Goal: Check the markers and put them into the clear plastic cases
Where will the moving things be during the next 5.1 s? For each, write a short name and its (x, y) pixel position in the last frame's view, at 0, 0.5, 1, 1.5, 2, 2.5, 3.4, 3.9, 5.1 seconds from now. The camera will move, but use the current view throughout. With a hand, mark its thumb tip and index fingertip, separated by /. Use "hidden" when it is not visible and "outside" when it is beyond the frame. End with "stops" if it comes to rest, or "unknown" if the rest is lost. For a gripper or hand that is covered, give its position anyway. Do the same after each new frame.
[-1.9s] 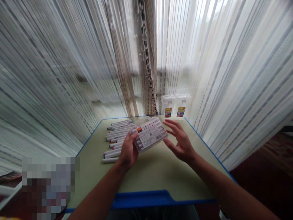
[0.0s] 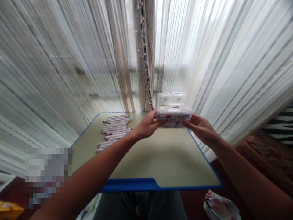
flat clear case filled with markers: (174, 117) (177, 112) (177, 116) (178, 116) (178, 116) (174, 116) stops
tall clear plastic case with hinged lid: (164, 102) (164, 102) (164, 102) (164, 102) (164, 102) (164, 102) (160, 103) (148, 109) (148, 131)
left hand: (168, 122)/(168, 115) (164, 118)/(165, 114) (165, 121)/(165, 116) (164, 123)/(164, 118) (165, 124)/(164, 118) (158, 108)/(156, 104) (164, 108)/(157, 102) (153, 115)/(146, 108) (149, 127)/(148, 121)
right hand: (183, 123)/(180, 115) (181, 118)/(179, 113) (179, 121)/(178, 117) (180, 123)/(178, 118) (180, 123)/(179, 118) (185, 120)/(186, 110) (191, 118)/(192, 106) (174, 113)/(176, 102) (153, 124)/(151, 117)

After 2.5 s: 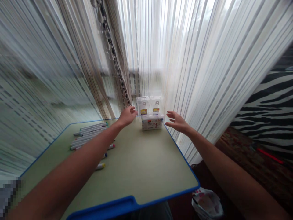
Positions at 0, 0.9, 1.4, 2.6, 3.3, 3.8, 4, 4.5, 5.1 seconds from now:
tall clear plastic case with hinged lid: (143, 108) (139, 109) (124, 117) (123, 142) (124, 144) (124, 145) (122, 146) (119, 149) (126, 151)
left hand: (138, 114)/(136, 110) (144, 113)/(137, 108) (130, 123)/(123, 115) (124, 138)/(125, 130) (130, 144)/(128, 133) (128, 144)/(128, 132) (127, 147)/(127, 134) (126, 148)/(127, 138) (129, 167)/(131, 141)
right hand: (165, 124)/(165, 113) (168, 122)/(168, 109) (149, 120)/(151, 108) (129, 134)/(127, 126) (129, 132)/(127, 127) (131, 138)/(129, 131) (131, 132)/(134, 117) (123, 132)/(122, 126) (140, 113)/(138, 127)

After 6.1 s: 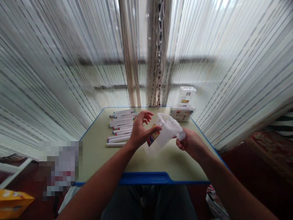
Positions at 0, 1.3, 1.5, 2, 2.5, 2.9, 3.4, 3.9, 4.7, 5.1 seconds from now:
tall clear plastic case with hinged lid: (161, 134) (163, 137) (165, 141) stops
left hand: (162, 128)/(153, 116) (155, 125)/(156, 121) (158, 128)/(161, 124) (160, 134)/(164, 129) (160, 134)/(164, 128) (160, 135)/(163, 126) (98, 160)/(98, 156) (71, 156)/(76, 151) (140, 131)/(142, 132) (133, 146)/(137, 142)
right hand: (176, 129)/(173, 133) (163, 152)/(163, 158) (168, 156)/(170, 159) (170, 155)/(175, 160) (171, 153)/(174, 145) (171, 149)/(173, 133) (182, 131)/(177, 133) (181, 132)/(178, 134) (173, 108)/(169, 115) (172, 112)/(168, 121)

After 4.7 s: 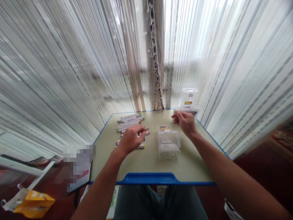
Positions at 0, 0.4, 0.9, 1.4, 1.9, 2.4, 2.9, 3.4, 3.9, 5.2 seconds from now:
white marker with yellow ends: (139, 147) (139, 147) (139, 147) (139, 147) (139, 142) (142, 138) (154, 101) (156, 111) (161, 111) (159, 117)
left hand: (145, 133)/(147, 134) (139, 148)/(143, 143) (143, 134)/(144, 134) (140, 131)/(141, 132) (141, 150)/(143, 147) (148, 138)/(147, 140) (140, 93)/(139, 96) (150, 109)/(148, 110) (153, 112)/(153, 110) (144, 114)/(147, 111)
right hand: (175, 109)/(172, 117) (175, 114)/(172, 122) (173, 115)/(171, 123) (173, 116)/(171, 124) (173, 115)/(172, 124) (173, 115)/(172, 123) (180, 109)/(171, 116) (169, 116)/(167, 115) (176, 112)/(175, 109) (174, 115)/(171, 113)

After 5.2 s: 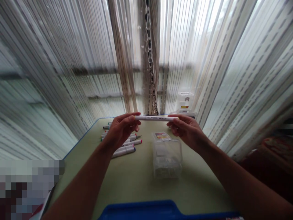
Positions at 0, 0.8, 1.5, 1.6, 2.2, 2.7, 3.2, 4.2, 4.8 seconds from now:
left hand: (135, 117)/(139, 113) (137, 122)/(141, 117) (135, 120)/(139, 118) (135, 119)/(138, 118) (134, 124)/(139, 118) (133, 124)/(138, 119) (134, 126)/(138, 121) (132, 123)/(138, 119) (139, 124)/(141, 120)

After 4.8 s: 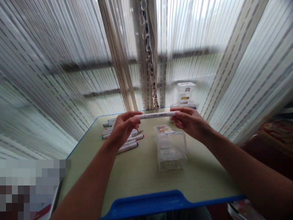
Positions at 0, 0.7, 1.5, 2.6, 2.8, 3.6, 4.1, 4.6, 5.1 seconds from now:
white marker with yellow ends: (156, 115) (156, 115) (154, 115) (170, 110) (166, 111) (160, 114) (162, 116) (161, 111) (161, 114)
left hand: (140, 119)/(142, 115) (141, 119)/(142, 114) (146, 114)/(145, 106) (154, 117)/(158, 110) (151, 118)/(157, 109) (149, 117)/(150, 114) (153, 118)/(152, 117) (145, 112)/(149, 111) (154, 119)/(150, 115)
right hand: (174, 113)/(171, 111) (174, 115)/(170, 111) (168, 122)/(164, 120) (182, 104)/(178, 105) (182, 103)/(178, 106) (176, 111)/(172, 110) (173, 114)/(174, 114) (181, 107)/(174, 106) (174, 114)/(172, 112)

